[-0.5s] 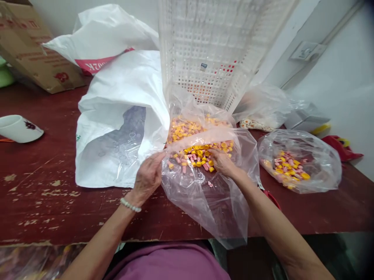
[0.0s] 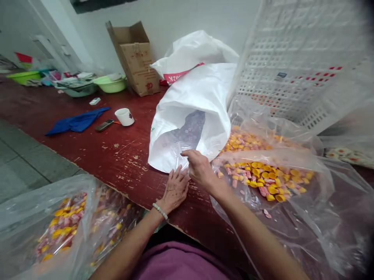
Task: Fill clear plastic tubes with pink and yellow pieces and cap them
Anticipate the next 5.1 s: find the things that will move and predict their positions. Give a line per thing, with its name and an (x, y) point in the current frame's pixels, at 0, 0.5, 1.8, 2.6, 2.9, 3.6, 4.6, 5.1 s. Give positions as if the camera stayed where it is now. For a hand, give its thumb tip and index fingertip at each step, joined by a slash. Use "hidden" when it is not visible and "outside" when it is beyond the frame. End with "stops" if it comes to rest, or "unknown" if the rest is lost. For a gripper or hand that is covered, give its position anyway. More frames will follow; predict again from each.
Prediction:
bunch of clear plastic tubes: hidden hidden (154, 168) (170, 170) (166, 167) (175, 173) (210, 190) (217, 199)
yellow cap with pink piece: hidden hidden hidden hidden hidden hidden (240, 180) (232, 197)
left hand: (186, 181)/(192, 174) (164, 166)/(170, 159) (161, 164)/(158, 164) (180, 176)/(180, 164) (175, 171)/(172, 162) (182, 180)/(174, 167) (225, 204)/(220, 188) (230, 213)/(225, 195)
right hand: (195, 162)/(183, 154) (202, 162)/(194, 154) (180, 167)/(176, 163) (167, 175)/(178, 157) (186, 163)/(185, 156) (182, 178)/(181, 172) (239, 183)/(240, 181) (231, 205)/(233, 197)

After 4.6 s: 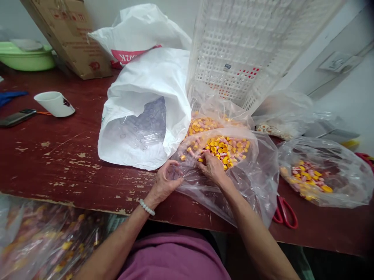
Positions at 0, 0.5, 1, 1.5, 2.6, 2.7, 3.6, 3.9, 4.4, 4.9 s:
bunch of clear plastic tubes: (173, 172) (179, 178) (179, 178) (179, 179) (180, 177) (180, 178) (180, 181) (178, 177) (183, 180) (182, 181)
yellow cap with pink piece: (200, 159) (191, 172) (185, 173) (189, 175) (187, 173) (187, 174) hidden hidden hidden hidden
yellow cap with pink piece: hidden hidden hidden (216, 159) (179, 171) (179, 171) hidden hidden hidden hidden
yellow cap with pink piece: hidden hidden hidden hidden hidden hidden hidden hidden (199, 171) (182, 180)
left hand: (187, 181)/(182, 168) (191, 187)/(186, 172) (188, 186)/(182, 173) (188, 185)/(184, 173) (189, 186)/(182, 173) (189, 186)/(182, 173) (186, 190)/(185, 177) (188, 186)/(181, 174) (185, 189)/(185, 177) (186, 190)/(186, 179)
right hand: (200, 162)/(200, 160) (190, 180)/(193, 172) (190, 183)/(193, 165) (216, 158)/(213, 156) (207, 159)/(212, 157) (205, 160)/(211, 157) (202, 194)/(186, 181) (207, 159)/(202, 157) (200, 171)/(197, 164) (187, 184)/(183, 173)

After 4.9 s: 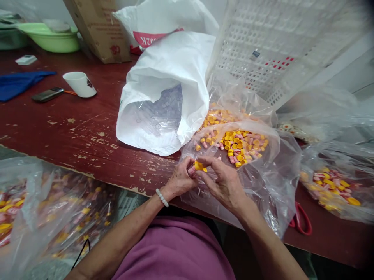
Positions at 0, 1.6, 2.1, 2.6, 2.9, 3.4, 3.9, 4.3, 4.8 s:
bunch of clear plastic tubes: (195, 168) outside hidden hidden hidden hidden hidden hidden hidden
bunch of clear plastic tubes: hidden hidden hidden hidden hidden hidden (165, 131) (156, 136) (152, 147)
left hand: (197, 178)/(199, 167) outside (35, 155)/(29, 144) (138, 131)/(147, 128) (139, 132)/(139, 126) (138, 134)/(148, 129) (152, 134)/(155, 130) (154, 137)/(152, 134) (155, 143)/(154, 135)
right hand: (202, 170)/(199, 159) (165, 172)/(158, 160) (176, 126)/(170, 123) (167, 134)/(160, 131) (169, 137)/(164, 132) (171, 138)/(166, 133) (163, 136)/(162, 130) (159, 138)/(157, 132) (164, 155)/(152, 147)

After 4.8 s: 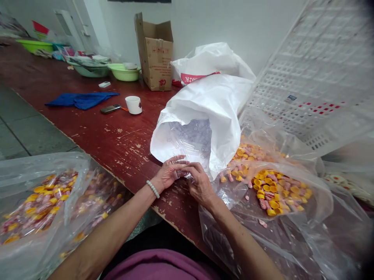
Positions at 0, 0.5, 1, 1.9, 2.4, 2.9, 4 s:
bunch of clear plastic tubes: (182, 169) (186, 171) (186, 173) (180, 174) (178, 174) (190, 185) (216, 211)
yellow cap with pink piece: hidden hidden hidden hidden hidden (260, 195) (222, 204)
left hand: (186, 166)/(185, 157) (185, 174)/(187, 165) (189, 179)/(189, 168) unknown
right hand: (191, 179)/(182, 170) (192, 178)/(192, 167) (190, 180)/(192, 165) (170, 179)/(184, 160) (240, 184)/(236, 178) (257, 195)/(257, 191) (236, 222)/(223, 207)

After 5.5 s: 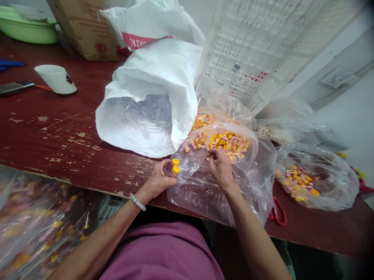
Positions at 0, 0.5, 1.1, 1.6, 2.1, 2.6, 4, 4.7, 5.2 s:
bunch of clear plastic tubes: (172, 169) (174, 170) (179, 171) (168, 167) (180, 175) (176, 176) outside hidden hidden
yellow cap with pink piece: (176, 162) (177, 164) (183, 165) (172, 160) (185, 168) hidden hidden hidden hidden
yellow cap with pink piece: (176, 169) (179, 171) (184, 174) (173, 168) (185, 177) hidden hidden hidden hidden
yellow cap with pink piece: hidden (217, 148) (179, 172) (166, 168) (179, 178) hidden hidden hidden hidden
yellow cap with pink piece: hidden hidden hidden hidden (193, 158) (174, 171) hidden hidden hidden
left hand: (177, 180)/(177, 167) (177, 181)/(179, 168) (181, 181)/(182, 172) (173, 178)/(173, 165) (178, 183)/(183, 172) (180, 183)/(180, 177) outside (132, 136)/(144, 136) (137, 134)/(140, 126)
right hand: (209, 160)/(203, 154) (215, 149)/(214, 145) (184, 174)/(181, 168) (212, 151)/(211, 148) (199, 159)/(197, 153) (181, 180)/(177, 172) (155, 145)/(147, 138) (154, 134)/(150, 128) (139, 132)/(136, 126)

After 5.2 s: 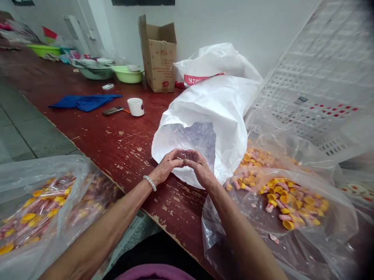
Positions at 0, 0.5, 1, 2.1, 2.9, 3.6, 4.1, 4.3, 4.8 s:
bunch of clear plastic tubes: (184, 156) (179, 173) (173, 168) (176, 173) (189, 188) (197, 196) (211, 210) (216, 215) (225, 216)
yellow cap with pink piece: hidden hidden hidden hidden hidden hidden (273, 201) (255, 215) (237, 213)
left hand: (184, 162)/(187, 154) (189, 185)/(191, 172) (181, 176)/(178, 166) (189, 180)/(183, 168) (198, 198)/(194, 185) (210, 213)/(204, 195) (221, 226)/(217, 211) (229, 235)/(224, 217) (233, 240)/(226, 220)
right hand: (186, 160)/(184, 153) (183, 169)/(184, 157) (207, 162)/(202, 163) (187, 178)/(190, 180) (193, 178)/(191, 178) (278, 199)/(271, 198) (273, 198)/(274, 198) (257, 217)/(263, 219) (230, 238)/(236, 213)

